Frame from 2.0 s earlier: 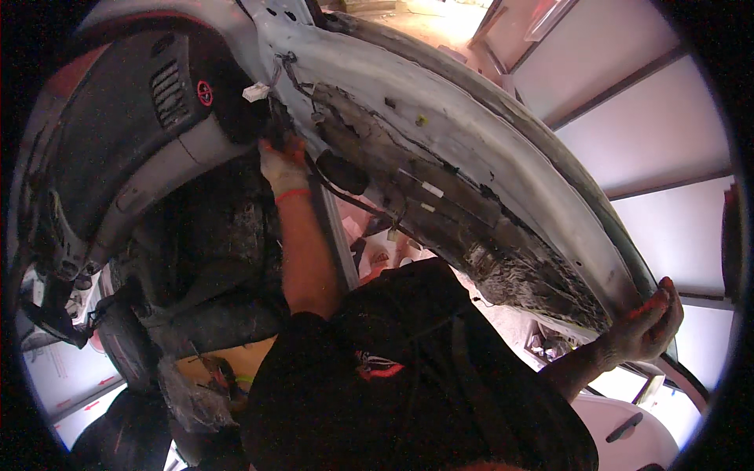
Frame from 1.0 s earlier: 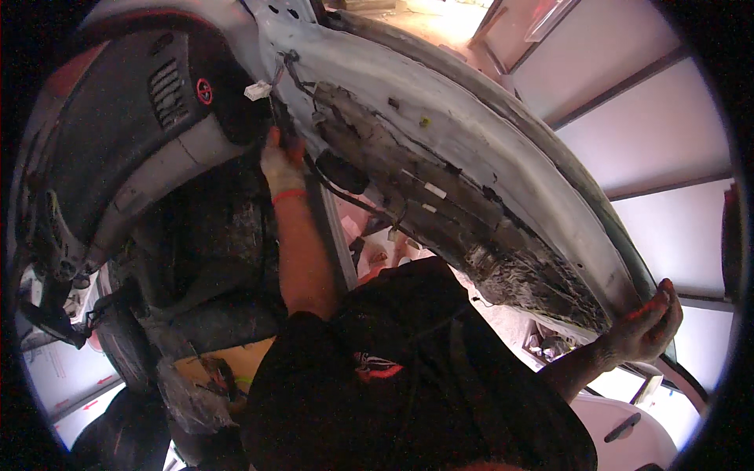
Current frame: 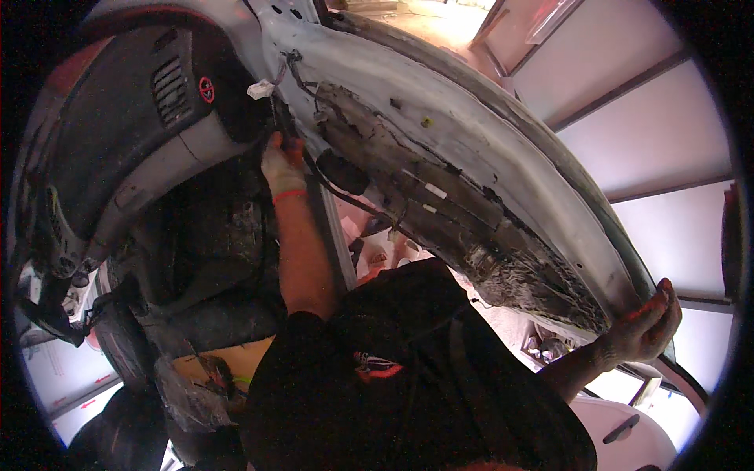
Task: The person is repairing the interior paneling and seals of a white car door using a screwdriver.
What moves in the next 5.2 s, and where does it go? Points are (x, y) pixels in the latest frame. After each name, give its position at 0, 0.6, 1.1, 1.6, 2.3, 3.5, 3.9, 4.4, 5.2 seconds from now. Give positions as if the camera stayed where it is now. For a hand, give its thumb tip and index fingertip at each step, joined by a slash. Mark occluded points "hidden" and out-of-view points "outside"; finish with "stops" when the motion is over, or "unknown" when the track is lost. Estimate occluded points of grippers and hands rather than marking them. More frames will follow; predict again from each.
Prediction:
white car door: (456, 183) (458, 183) (458, 183) (455, 183) (458, 181) (462, 181) (459, 177) (450, 167) (444, 157)
black-handled screwdriver: (284, 125) (289, 125) (284, 126) (281, 126) (284, 126) (287, 128) (272, 140) (250, 162) (226, 212)
left hand: (272, 133)/(277, 126) (274, 128)/(283, 123) (271, 132)/(278, 126) (269, 132)/(275, 126) (271, 130)/(280, 125) (276, 120)/(284, 118) (269, 127)/(275, 125) (253, 139)/(263, 132) (243, 167)/(253, 168)
right hand: (665, 297)/(667, 283) (663, 296)/(668, 286) (665, 299)/(668, 286) (667, 294)/(669, 283) (666, 291)/(669, 281) (667, 291)/(669, 282) (671, 275)/(675, 265) (680, 245)/(683, 237) (684, 203)/(683, 191)

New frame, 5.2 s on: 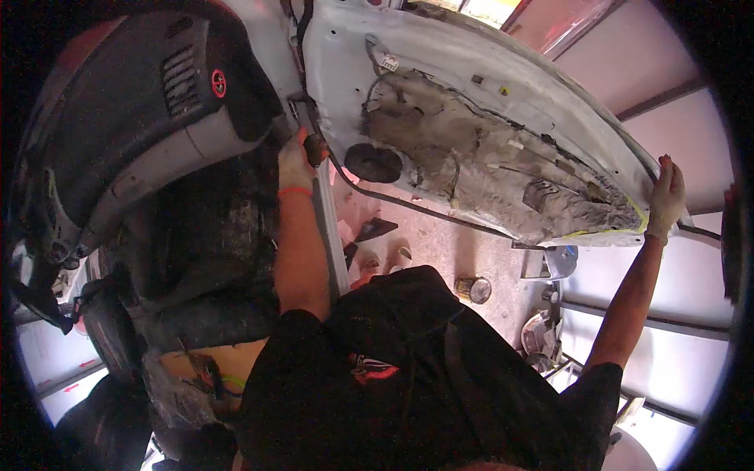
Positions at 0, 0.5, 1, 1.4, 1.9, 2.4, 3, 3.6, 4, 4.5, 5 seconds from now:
black-handled screwdriver: (310, 140) (297, 150) (290, 149) (296, 144) (293, 154) (293, 164) (274, 210) (263, 240) stops
left hand: (301, 123)/(310, 127) (295, 130)/(302, 133) (285, 111)/(271, 96) (299, 106)/(293, 95) (296, 110)/(290, 100) (291, 114)/(295, 113) (288, 237)/(280, 232) (317, 127)/(317, 123) (289, 106)/(279, 107) (287, 96)/(291, 96) (292, 95)/(296, 95)

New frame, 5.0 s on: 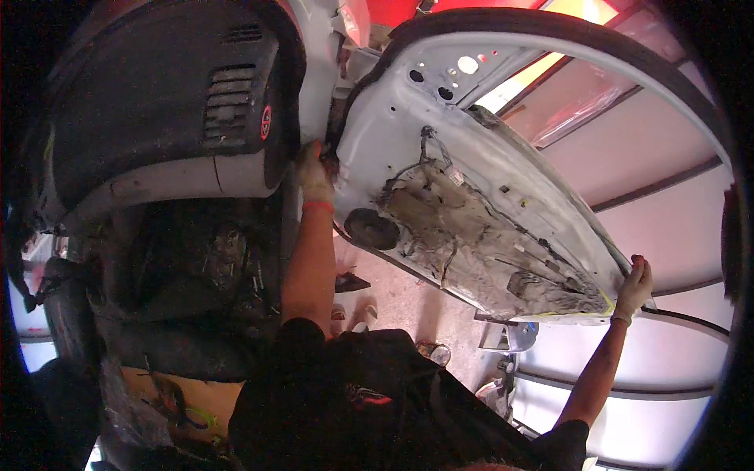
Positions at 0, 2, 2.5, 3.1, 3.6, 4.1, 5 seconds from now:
black-handled screwdriver: (258, 279) hidden (375, 166) (353, 167) (326, 185) (323, 156) (339, 183)
left hand: (316, 142)/(318, 143) (279, 253)/(270, 251) (349, 151)/(347, 148) (335, 150)/(331, 141) (324, 155)/(323, 140) (320, 150)/(319, 135) (325, 150)/(326, 152)
right hand: (639, 257)/(635, 253) (638, 286)/(635, 282) (637, 281)/(634, 279) (640, 271)/(637, 270) (640, 258)/(638, 253) stops

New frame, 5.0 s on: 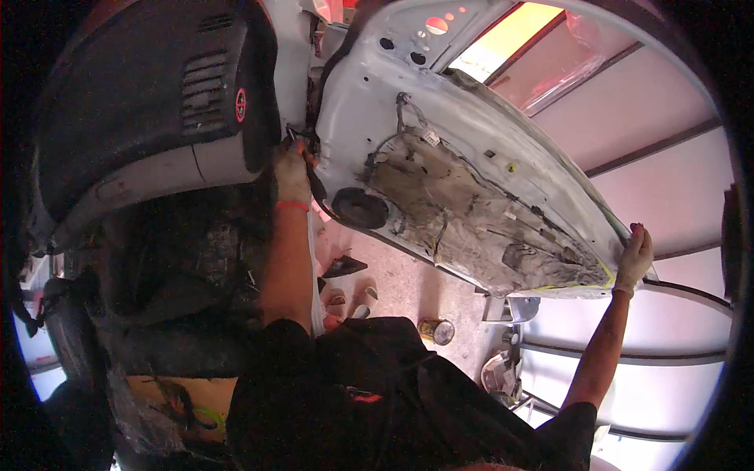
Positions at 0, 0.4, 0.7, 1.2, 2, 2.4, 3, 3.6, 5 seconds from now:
white car door: (471, 181) (467, 186) (466, 192) (465, 195) (489, 181) (489, 181) (489, 181) (485, 198) (474, 201)
black-handled screwdriver: (311, 172) (325, 164) (334, 157) (338, 155) (347, 160) (346, 161) (341, 151) (342, 146) (327, 146)
left hand: (301, 138)/(302, 140) (314, 125)/(316, 126) (325, 118)/(324, 118) (329, 110)/(331, 113) (340, 117)/(336, 115) (337, 112)/(334, 112) (342, 147)/(350, 158) (342, 137)/(344, 141) (317, 137)/(318, 134)
right hand: (639, 225)/(635, 223) (637, 237)/(632, 236) (634, 252)/(631, 249) (632, 268)/(628, 266) (452, 219)/(443, 213) (348, 184)/(352, 164) (347, 160)/(341, 170) (628, 283)/(625, 269) (621, 271)/(627, 263)

